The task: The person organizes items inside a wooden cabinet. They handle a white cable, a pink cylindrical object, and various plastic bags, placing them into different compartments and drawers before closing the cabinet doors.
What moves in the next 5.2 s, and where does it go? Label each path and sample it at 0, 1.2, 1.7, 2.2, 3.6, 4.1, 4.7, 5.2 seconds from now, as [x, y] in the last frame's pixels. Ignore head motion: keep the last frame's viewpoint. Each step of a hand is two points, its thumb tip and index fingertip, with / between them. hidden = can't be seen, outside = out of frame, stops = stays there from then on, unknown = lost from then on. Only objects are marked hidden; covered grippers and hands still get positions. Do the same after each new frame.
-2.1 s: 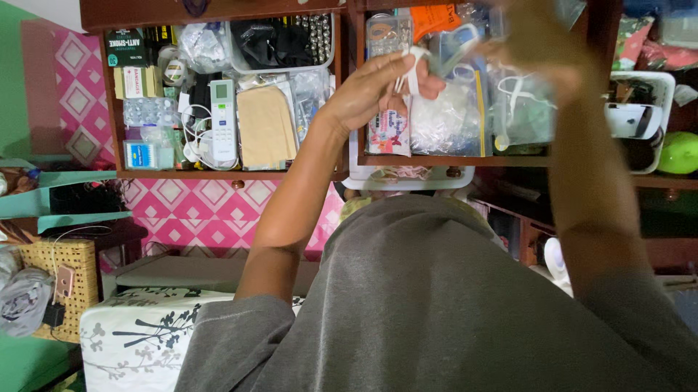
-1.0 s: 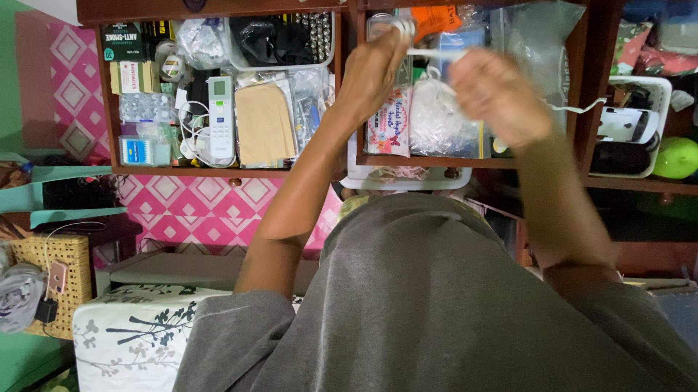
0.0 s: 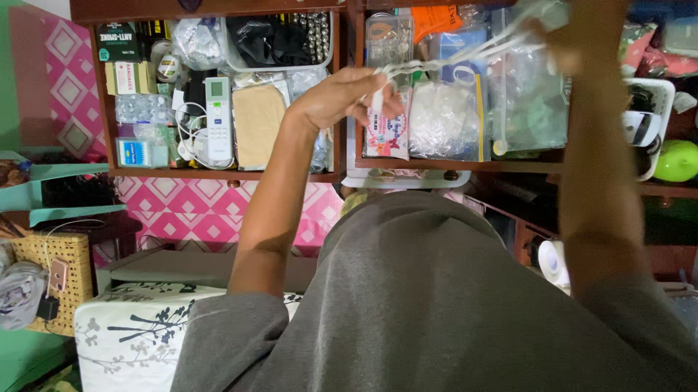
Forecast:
white flat cable: [380, 93] [396, 98] [334, 106] [397, 82] [358, 99] [388, 53] [413, 57] [393, 51]
left hand: [379, 78]/[390, 95] [399, 102]/[395, 114] [343, 105]/[343, 116] [392, 72]/[401, 89] [358, 89]/[370, 103] [381, 48]/[405, 50] [404, 74]/[423, 56] [388, 53]/[409, 60]

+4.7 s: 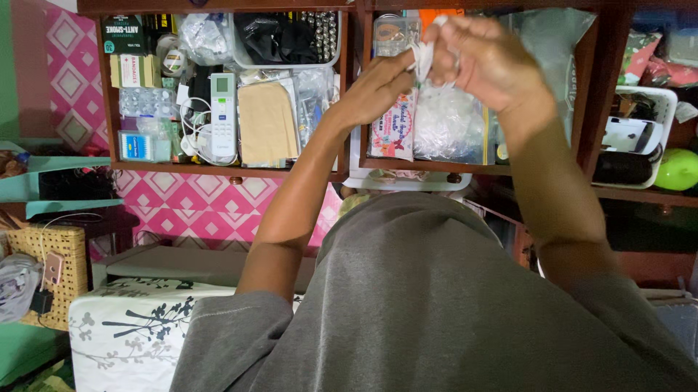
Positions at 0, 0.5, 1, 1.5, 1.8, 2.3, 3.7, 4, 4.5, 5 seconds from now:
white flat cable: [421, 59] [402, 52] [392, 34] [416, 66] [413, 77] [413, 65] [416, 67] [409, 83] [399, 107] [409, 60]
left hand: [412, 76]/[431, 59] [398, 53]/[418, 62] [392, 33]/[413, 28] [424, 77]/[429, 72] [415, 80]/[424, 93] [410, 61]/[427, 67] [408, 58]/[429, 59] [405, 82]/[419, 86] [403, 122]/[405, 130] [413, 77]/[432, 54]
right hand: [448, 24]/[435, 40] [477, 16]/[477, 5] [403, 65]/[391, 63] [476, 6]/[469, 25] outside [411, 89]/[404, 46] [416, 86]/[410, 36] [433, 89]/[426, 79] [455, 85]/[454, 72] [425, 78]/[418, 75]

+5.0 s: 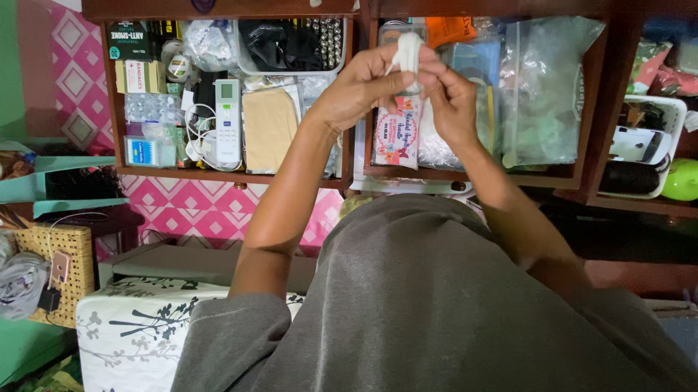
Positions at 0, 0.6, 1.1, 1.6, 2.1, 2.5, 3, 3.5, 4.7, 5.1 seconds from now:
white flat cable: [408, 59] [410, 30] [418, 72] [417, 91] [394, 96] [424, 56] [436, 53] [520, 74] [494, 85] [508, 105]
left hand: [412, 78]/[432, 53] [407, 59]/[412, 21] [427, 77]/[433, 84] [423, 94]/[426, 108] [402, 103]/[408, 112] [422, 61]/[445, 39] [425, 57]/[449, 40] [487, 75]/[483, 71] [476, 71]/[489, 76] [504, 105]/[507, 111]
right hand: [425, 77]/[417, 74] [443, 86]/[433, 108] [496, 27]/[479, 8] [435, 89]/[411, 50] [455, 65]/[447, 64] [438, 65]/[431, 63] [448, 71]/[434, 57] [496, 94]/[489, 67] [496, 120]/[502, 97] [525, 136]/[544, 122]

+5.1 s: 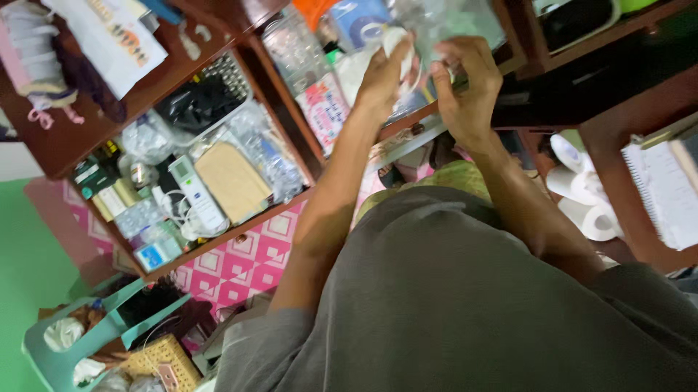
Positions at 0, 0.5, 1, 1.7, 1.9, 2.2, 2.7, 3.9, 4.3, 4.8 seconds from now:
white flat cable: [397, 50] [531, 22] outside outside outside outside outside [496, 11] hidden hidden
left hand: [407, 44]/[416, 45] [519, 49]/[507, 6] outside outside outside outside outside [321, 87]/[315, 79] [198, 144]/[191, 137] [164, 168]/[158, 162]
right hand: [428, 67]/[434, 46] [522, 31]/[519, 20] outside outside outside outside outside [340, 79]/[332, 75] [215, 157]/[209, 151] [155, 137]/[152, 134]

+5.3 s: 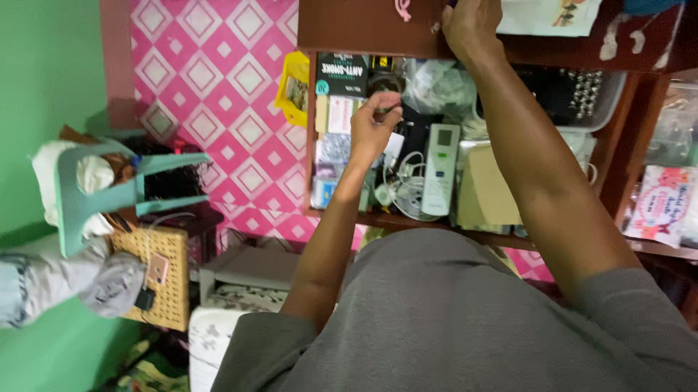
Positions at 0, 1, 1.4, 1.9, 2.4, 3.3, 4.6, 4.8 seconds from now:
long pink case: hidden outside outside outside outside [618, 238] outside outside
grey drawstring pouch with olive frill: hidden outside [421, 4] [432, 0] outside outside stops
left hand: [397, 111]/[395, 99] outside outside outside outside [602, 238]/[597, 214] outside outside
right hand: [450, 7]/outside outside outside unknown

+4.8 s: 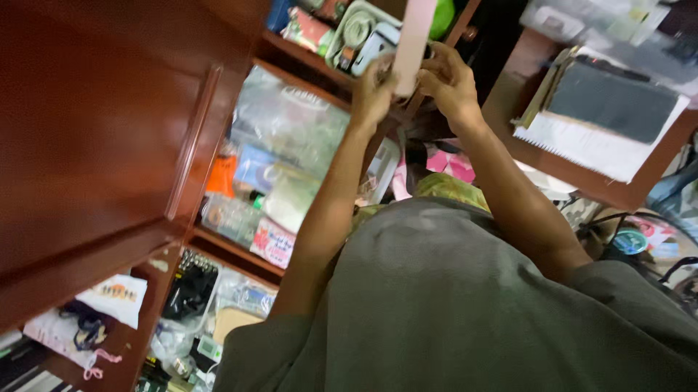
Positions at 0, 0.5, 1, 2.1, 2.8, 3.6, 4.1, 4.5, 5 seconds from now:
long pink case: [414, 38] outside outside outside outside outside hidden hidden hidden
large clear zipper bag: [289, 120] [289, 120] [289, 120] [289, 120] [289, 120] [289, 120] [289, 120] [291, 156] [318, 124]
left hand: [400, 71]/[397, 51] outside outside outside outside [360, 76]/[356, 49] [296, 241]/[287, 232] [283, 269]/[274, 261] [296, 233]/[285, 223]
right hand: [421, 75]/[432, 46] [428, 40]/[428, 24] [428, 36]/[425, 23] outside outside [352, 22]/[343, 8] [317, 201]/[279, 177] [311, 177]/[287, 167] [310, 124]/[312, 122]

